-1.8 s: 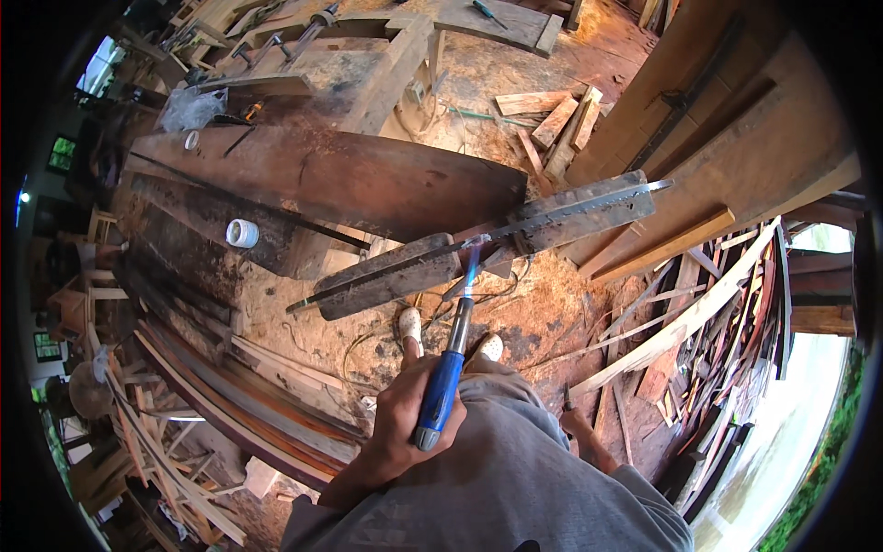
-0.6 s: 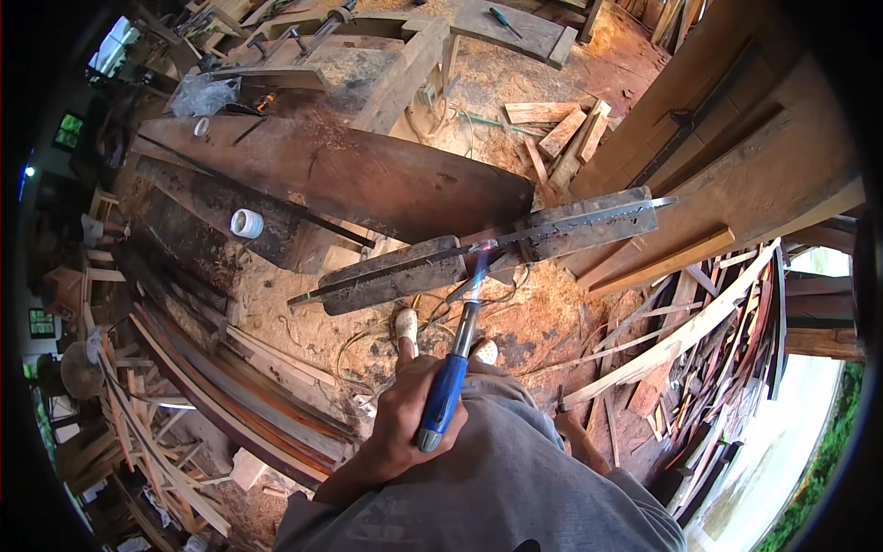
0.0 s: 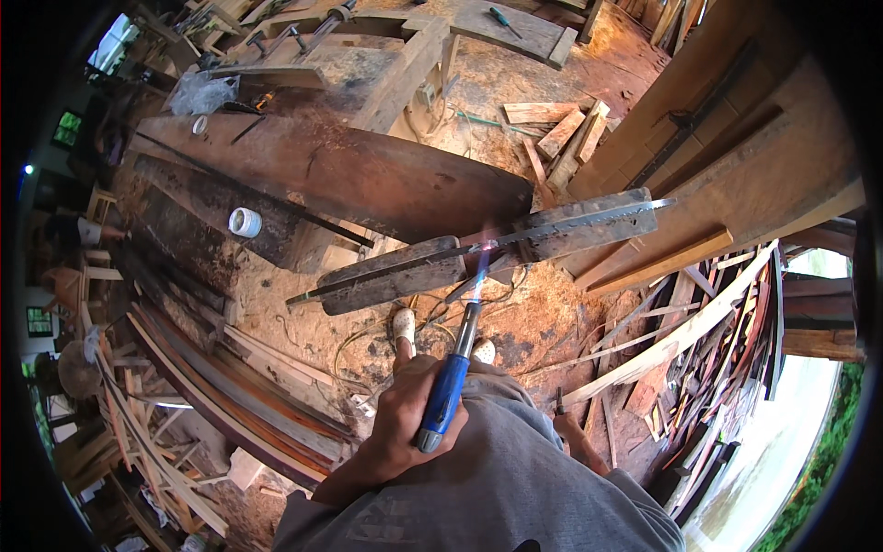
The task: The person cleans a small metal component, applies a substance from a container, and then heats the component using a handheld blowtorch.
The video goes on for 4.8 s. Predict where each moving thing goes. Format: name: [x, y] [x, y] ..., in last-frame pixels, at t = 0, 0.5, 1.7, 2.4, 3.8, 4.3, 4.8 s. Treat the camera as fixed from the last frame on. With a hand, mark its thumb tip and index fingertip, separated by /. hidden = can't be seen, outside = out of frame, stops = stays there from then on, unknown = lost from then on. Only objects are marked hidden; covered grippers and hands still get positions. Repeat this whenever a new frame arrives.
blue-handled blowtorch: [451, 374] [450, 376] [453, 378] [444, 377] [429, 373] [425, 371] [417, 363]
pliers with dark and orange handles: [559, 403] [558, 402] [557, 402] [558, 407] [551, 414] stops
left hand: [461, 398]/[454, 362] [458, 399]/[453, 366] [459, 403]/[456, 371] [449, 398]/[444, 334] [432, 396]/[435, 359] [428, 395]/[430, 359] [421, 386]/[423, 352]
right hand: [554, 415]/[554, 421] [554, 414]/[552, 422] [553, 415]/[551, 419] [554, 417]/[552, 423] [548, 425]/[548, 425] [548, 432]/[547, 432] [543, 432]/[543, 432]

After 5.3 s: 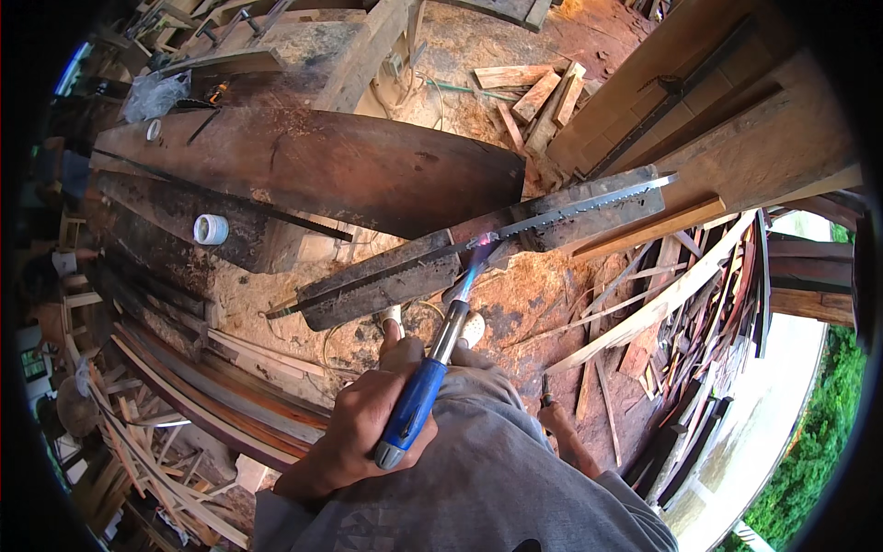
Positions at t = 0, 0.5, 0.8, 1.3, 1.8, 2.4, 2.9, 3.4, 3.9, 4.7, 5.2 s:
blue-handled blowtorch: [426, 381] [423, 379] [420, 379] [427, 372] [463, 376] [481, 375] [477, 377] [485, 376] stops
pliers with dark and orange handles: [545, 393] [545, 393] [544, 392] [544, 394] [551, 391] [572, 380] [571, 371] stops
left hand: [428, 405]/[430, 371] [423, 403]/[425, 371] [418, 404]/[422, 371] [426, 400]/[430, 362] [463, 396]/[460, 354] [489, 403]/[475, 355] [488, 401]/[467, 355] [490, 394]/[482, 359] [498, 403]/[481, 357] [498, 397]/[487, 362] unknown
right hand: [544, 406]/[543, 401] [544, 405]/[543, 404] [542, 405]/[541, 404] [541, 407]/[541, 409] [549, 403]/[548, 405] [570, 392]/[569, 392] [567, 384]/[568, 387] stops

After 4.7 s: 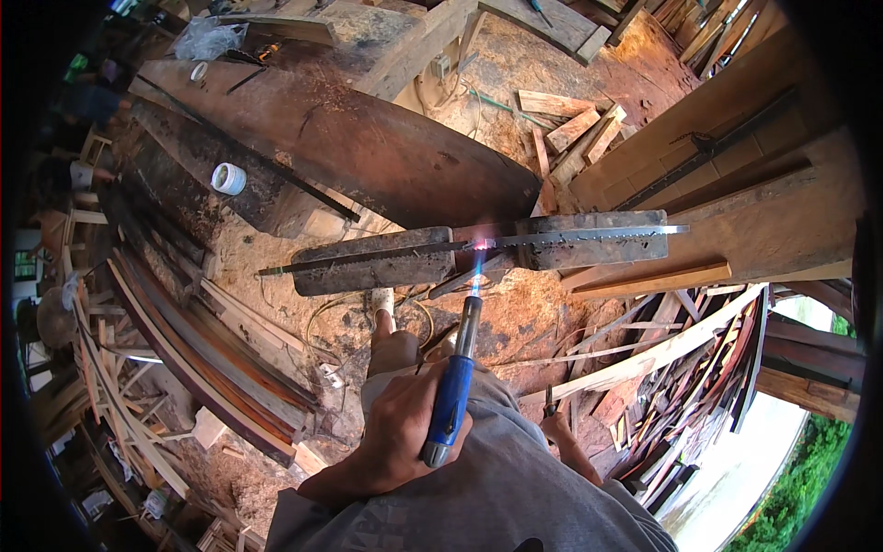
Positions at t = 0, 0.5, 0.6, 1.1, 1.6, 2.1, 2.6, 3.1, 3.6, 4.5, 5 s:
blue-handled blowtorch: [457, 378] [456, 379] [456, 379] [454, 379] [455, 380] [450, 382] [453, 379] [451, 378] [445, 376] [413, 368] [351, 286]
pliers with dark and orange handles: [549, 404] [549, 405] [548, 405] [547, 406] [545, 405] [540, 402] [545, 405] [543, 404] [526, 374] [528, 377] [515, 381]
right hand: [543, 417]/[544, 418] [545, 417]/[544, 419] [544, 418]/[544, 419] [543, 419]/[543, 420] [539, 419]/[539, 421] [533, 419]/[533, 420] [539, 418]/[539, 418] [538, 416]/[540, 416] [517, 388]/[520, 377] [519, 389]/[524, 381] [503, 393]/[507, 396]

